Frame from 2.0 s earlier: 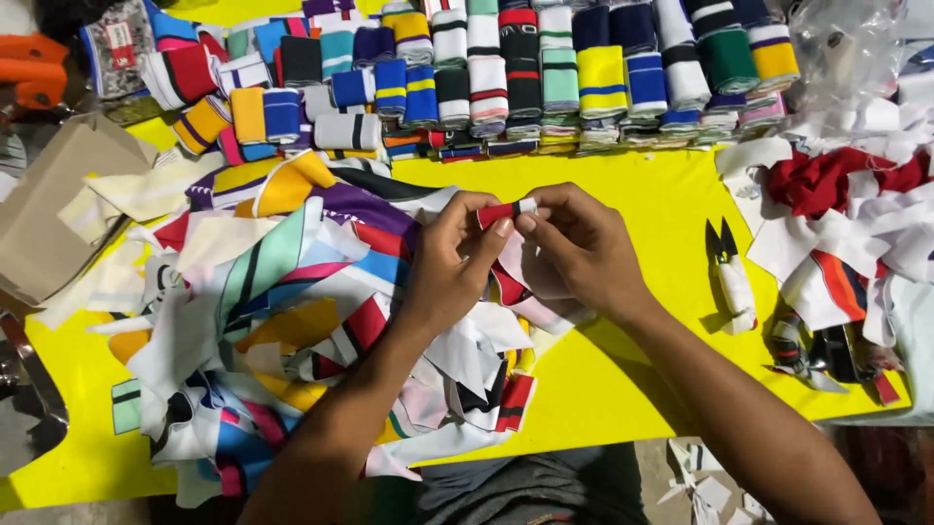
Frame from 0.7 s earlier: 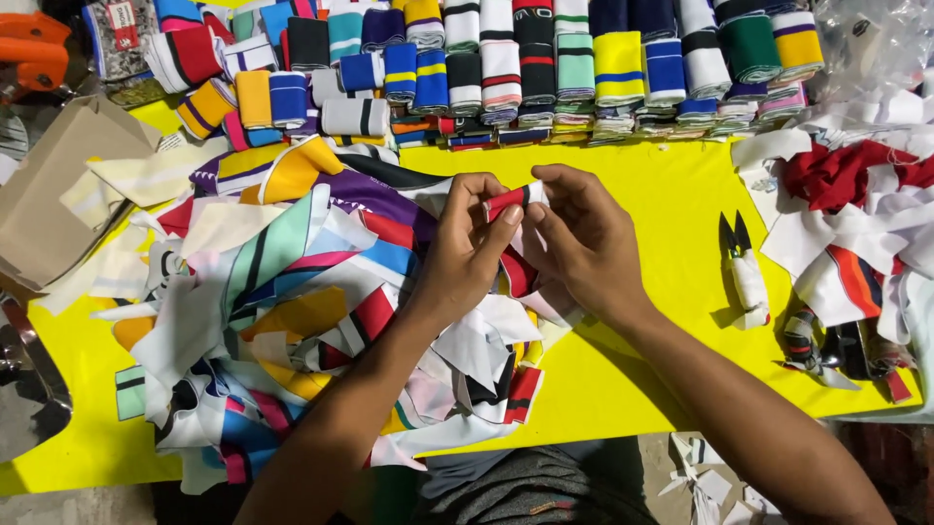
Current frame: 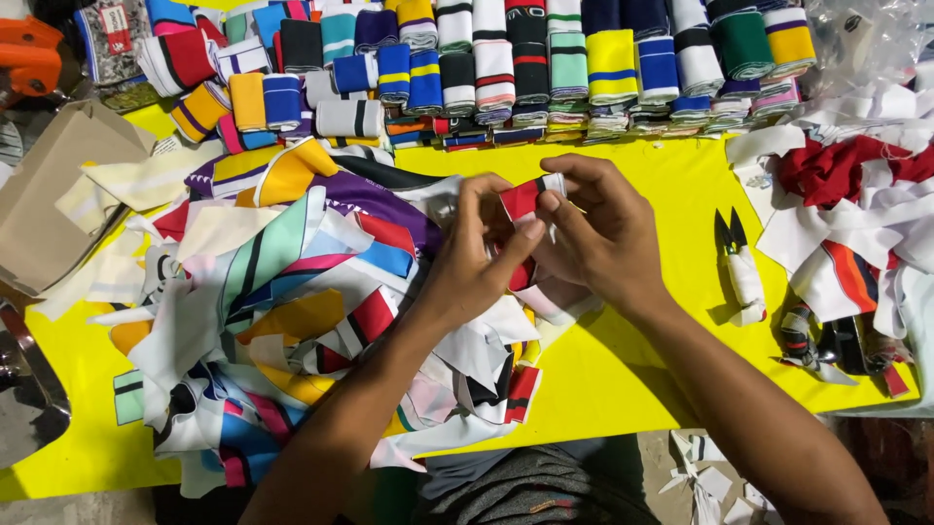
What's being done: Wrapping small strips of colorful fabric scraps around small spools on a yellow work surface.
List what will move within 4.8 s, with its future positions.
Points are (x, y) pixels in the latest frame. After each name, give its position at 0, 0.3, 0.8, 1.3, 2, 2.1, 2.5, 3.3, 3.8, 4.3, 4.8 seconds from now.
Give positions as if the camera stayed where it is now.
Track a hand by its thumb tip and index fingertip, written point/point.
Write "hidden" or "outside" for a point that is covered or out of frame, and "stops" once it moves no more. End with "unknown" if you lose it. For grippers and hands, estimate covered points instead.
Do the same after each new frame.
red, black and white striped fabric strip: (531, 198) (531, 180) (624, 95) (601, 119) (528, 203) (528, 209) (529, 207) (527, 220) (519, 214) (523, 210) (521, 218)
left hand: (542, 231)/(513, 197) (553, 265)/(542, 265) (539, 319)/(555, 296) (554, 297)/(577, 240) (521, 220)/(513, 197) (529, 227)/(518, 199) (516, 218)/(517, 205) (475, 203)/(511, 203) (517, 220)/(517, 205) (514, 218)/(514, 202) (512, 227)/(514, 206)
right hand: (553, 198)/(550, 159) (552, 175)/(555, 135) (650, 96)/(671, 73) (622, 126)/(637, 95) (541, 219)/(539, 190) (540, 219)/(538, 194) (546, 227)/(537, 204) (560, 219)/(542, 201) (538, 225)/(532, 202) (536, 227)/(526, 205) (547, 222)/(534, 204)

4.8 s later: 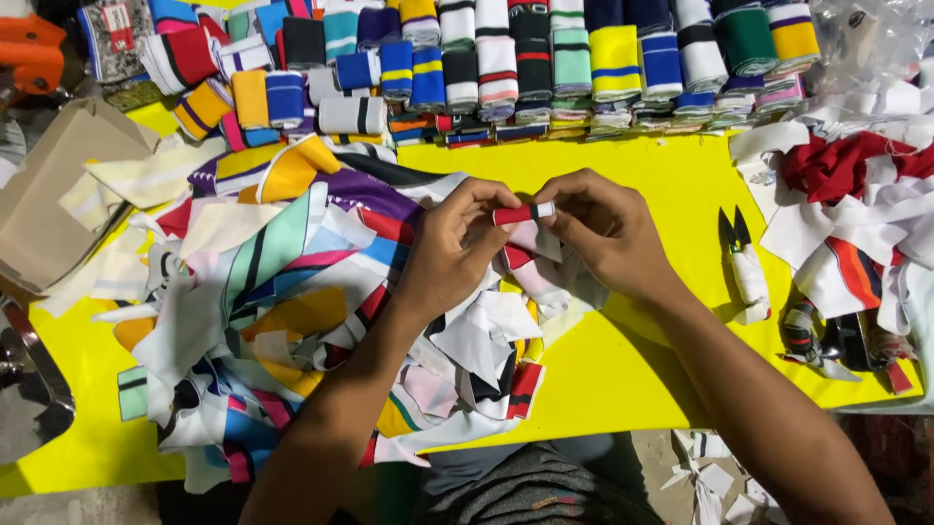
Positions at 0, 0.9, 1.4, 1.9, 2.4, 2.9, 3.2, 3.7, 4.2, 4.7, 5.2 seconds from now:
left hand: (513, 223)/(515, 202) (517, 219)/(514, 191) (532, 232)/(512, 196) (521, 228)/(514, 209) (502, 215)/(510, 194) (506, 214)/(507, 200) (519, 220)/(521, 202) stops
right hand: (548, 218)/(535, 200) (540, 216)/(536, 196) (526, 234)/(520, 203) (537, 224)/(530, 200) (543, 221)/(532, 199) (563, 209)/(535, 184) (537, 221)/(527, 203) (540, 214)/(534, 202) stops

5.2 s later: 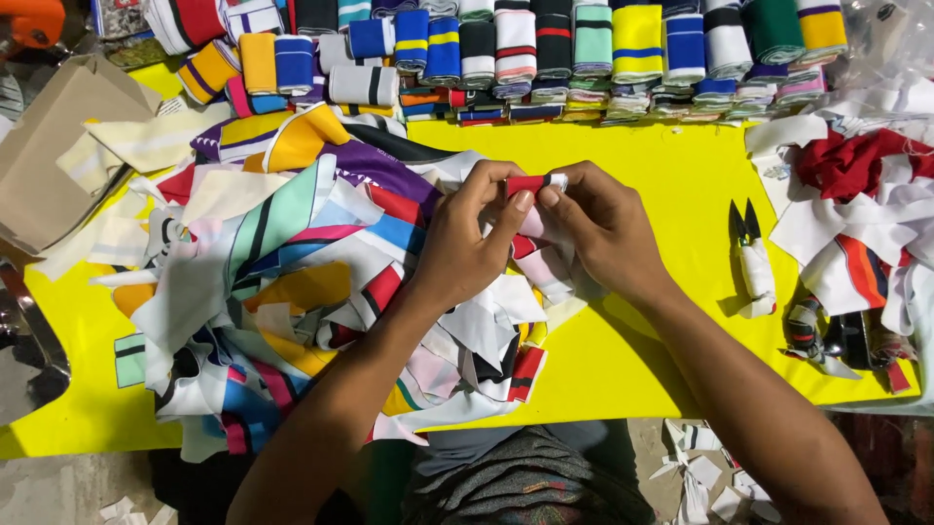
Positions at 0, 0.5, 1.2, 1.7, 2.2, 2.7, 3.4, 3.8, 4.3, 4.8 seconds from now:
red, black and white striped fabric strip: (533, 185) (536, 184) (536, 207) (529, 191) (521, 193) (524, 202) (540, 196) (529, 196) (522, 198) (527, 187)
left hand: (528, 199)/(526, 182) (528, 202)/(524, 182) (500, 199)/(524, 199) (526, 192)/(522, 177) (522, 196)/(528, 181) (539, 205)/(525, 176) (509, 203)/(526, 193) (532, 203)/(524, 181) (538, 208)/(518, 182) (520, 195)/(523, 175)
right hand: (551, 195)/(538, 187) (551, 203)/(539, 187) (578, 203)/(552, 188) (557, 192)/(564, 145) (540, 204)/(517, 167) (545, 217)/(532, 196) (567, 200)/(554, 179) (550, 206)/(548, 171) (548, 207)/(530, 189) (545, 198)/(533, 176)

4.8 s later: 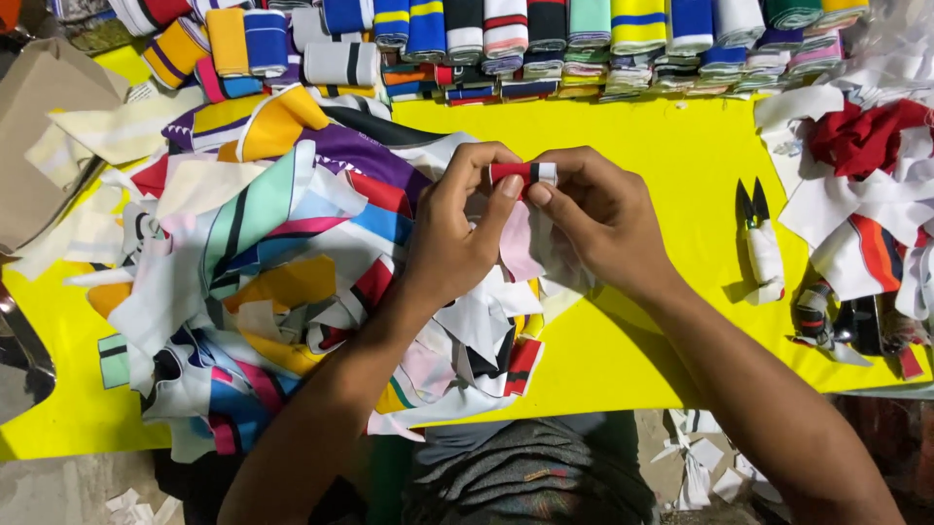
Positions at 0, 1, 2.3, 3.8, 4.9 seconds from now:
left hand: (513, 184)/(516, 161) (515, 186)/(518, 136) (519, 186)/(519, 169) stops
right hand: (540, 185)/(527, 162) (569, 179)/(552, 160) (548, 185)/(540, 167) (553, 179)/(543, 158) (548, 187)/(544, 152)

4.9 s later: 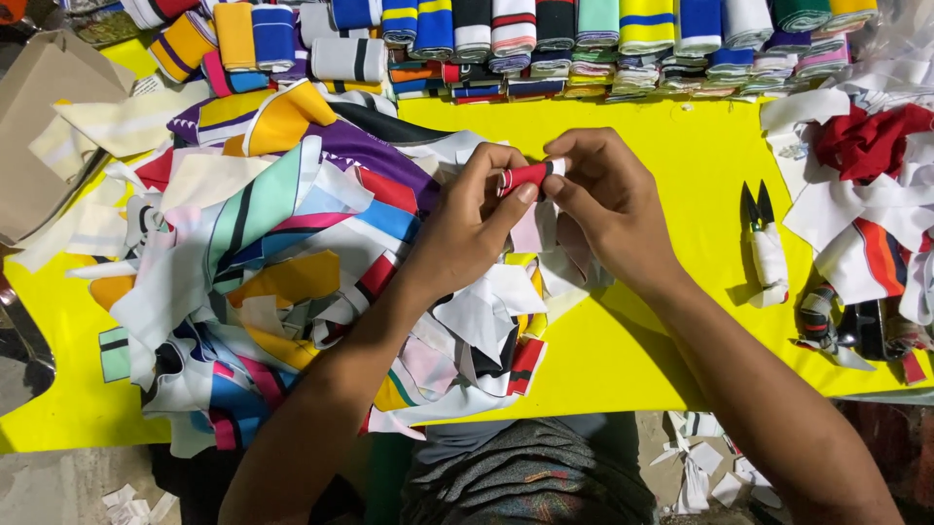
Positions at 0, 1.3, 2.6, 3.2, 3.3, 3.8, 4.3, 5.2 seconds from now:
left hand: (530, 187)/(528, 168) (532, 194)/(524, 165) (532, 194)/(523, 162) (529, 183)/(525, 151) (527, 181)/(526, 150) (525, 192)/(525, 158) (525, 181)/(515, 151) (510, 189)/(521, 163)
right hand: (552, 183)/(549, 147) (554, 175)/(543, 151) (551, 183)/(545, 140) (554, 179)/(544, 151) (554, 180)/(545, 151) (576, 175)/(551, 157) (552, 176)/(553, 116) (565, 183)/(563, 160)

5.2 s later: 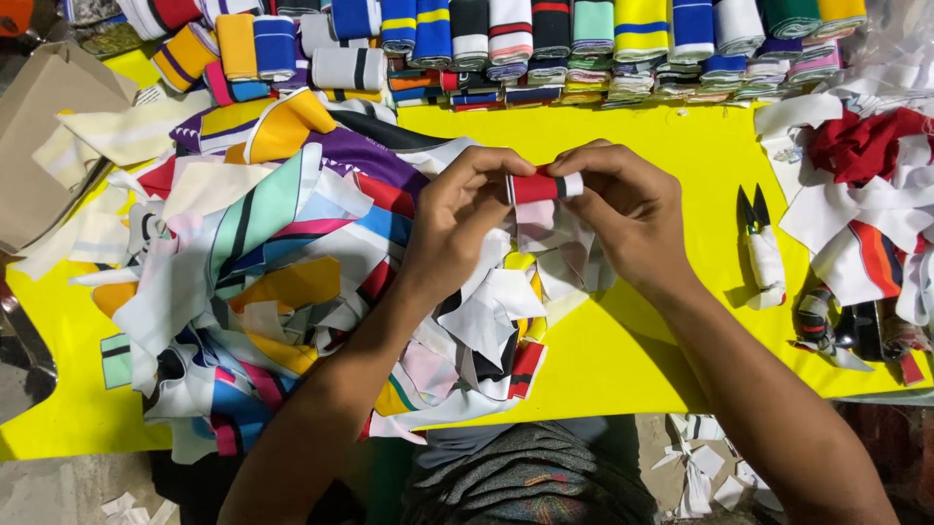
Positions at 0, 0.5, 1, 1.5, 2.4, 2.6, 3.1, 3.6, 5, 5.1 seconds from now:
red, black and white striped fabric strip: (543, 187) (538, 174) (527, 181) (537, 169) (538, 176) (529, 189) (533, 173) stops
left hand: (510, 194)/(520, 169) (527, 192)/(518, 144) (540, 203)/(532, 158) (523, 189)/(523, 158) (535, 198)/(525, 142) (548, 204)/(534, 146) (525, 191)/(520, 162) (517, 192)/(515, 155) (527, 190)/(525, 162) (527, 188)/(525, 159)
right hand: (564, 188)/(562, 165) (564, 177)/(574, 118) (552, 185)/(552, 138) (554, 186)/(550, 156) (561, 184)/(554, 153) (552, 190)/(545, 148) (551, 189)/(543, 160) (557, 187)/(553, 154) (548, 185)/(543, 154) (546, 190)/(540, 156)

